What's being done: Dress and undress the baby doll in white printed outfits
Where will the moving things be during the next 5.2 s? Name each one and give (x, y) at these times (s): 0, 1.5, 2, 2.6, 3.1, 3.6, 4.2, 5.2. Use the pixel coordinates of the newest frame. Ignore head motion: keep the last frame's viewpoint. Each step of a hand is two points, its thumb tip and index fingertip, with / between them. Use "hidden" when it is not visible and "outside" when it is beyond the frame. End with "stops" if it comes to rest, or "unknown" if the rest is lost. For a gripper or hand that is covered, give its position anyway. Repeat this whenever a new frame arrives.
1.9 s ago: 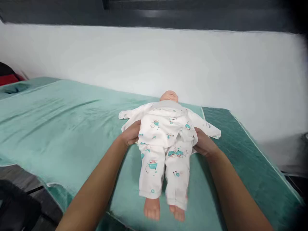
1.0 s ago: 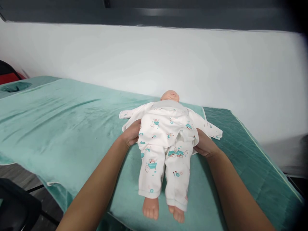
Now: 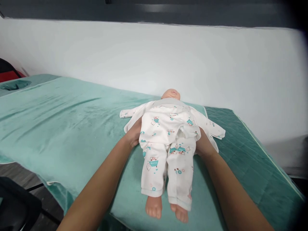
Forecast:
white printed baby pants: (169, 146) (170, 150) (169, 149) (168, 150) (168, 151) (167, 151) (166, 152) (166, 148)
left hand: (157, 128)/(158, 117) (158, 123)/(160, 118) (158, 122)/(160, 116) (158, 121)/(159, 116) (157, 121)/(159, 117) (157, 121)/(159, 116) (150, 120)/(150, 115) (170, 102)/(168, 103)
right hand: (180, 131)/(179, 126) (182, 129)/(180, 124) (184, 128)/(183, 122) (184, 127)/(185, 123) (182, 128)/(183, 122) (183, 127)/(184, 122) (188, 125)/(187, 121) (181, 112)/(180, 110)

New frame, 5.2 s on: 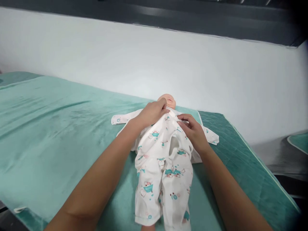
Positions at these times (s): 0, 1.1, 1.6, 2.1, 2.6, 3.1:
left hand: (168, 110)/(165, 111) (160, 111)/(159, 112) (158, 111)/(156, 114) (155, 108)/(154, 109) (149, 116)/(156, 111) (139, 152)/(140, 151)
right hand: (179, 121)/(177, 119) (177, 114)/(176, 112) (178, 117)/(180, 121) (176, 111)/(178, 115) (184, 120)/(177, 115) (188, 154)/(185, 149)

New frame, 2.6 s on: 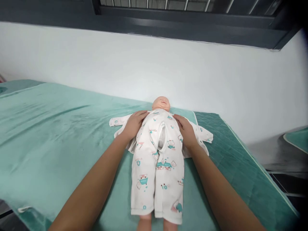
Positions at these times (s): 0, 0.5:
left hand: (145, 118)/(151, 113) (136, 152)/(137, 152)
right hand: (178, 121)/(172, 117) (182, 153)/(179, 149)

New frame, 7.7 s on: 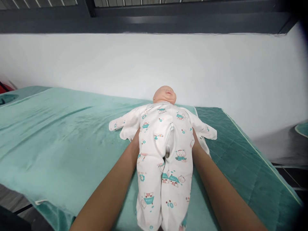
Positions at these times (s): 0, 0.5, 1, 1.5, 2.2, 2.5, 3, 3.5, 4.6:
white printed baby pants: (166, 162) (164, 159) (163, 154) (162, 152) (161, 153) (161, 153) stops
right hand: (179, 124)/(176, 122) (183, 122)/(175, 121) (180, 122)/(175, 118) (179, 124)/(174, 120) (184, 123)/(181, 118) (175, 110)/(175, 112) (175, 110)/(177, 115) (174, 111)/(172, 110) (173, 110)/(176, 114)

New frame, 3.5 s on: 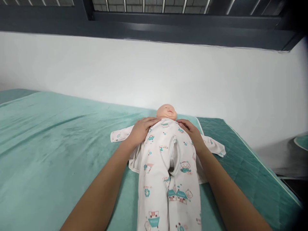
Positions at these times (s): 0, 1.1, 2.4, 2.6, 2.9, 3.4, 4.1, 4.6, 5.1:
left hand: (153, 125)/(162, 121) (154, 121)/(153, 122) (163, 119)/(166, 115) (171, 125)/(177, 123) (167, 125)/(173, 121) (165, 124)/(171, 120) (164, 125)/(171, 121) (173, 138)/(178, 122) (177, 140)/(180, 123)
right hand: (180, 124)/(177, 123) (178, 122)/(181, 126) (176, 146)/(175, 137) (175, 147)/(173, 135) (177, 146)/(174, 136) (179, 138)/(172, 130) stops

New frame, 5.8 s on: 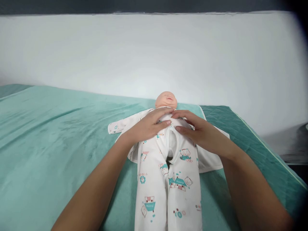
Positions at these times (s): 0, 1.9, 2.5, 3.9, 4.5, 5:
white printed baby pants: (168, 166) (168, 166) (168, 166) (170, 173) (170, 184) (170, 184)
left hand: (173, 121)/(178, 109) (163, 111)/(169, 109) outside outside outside (142, 173)/(149, 169)

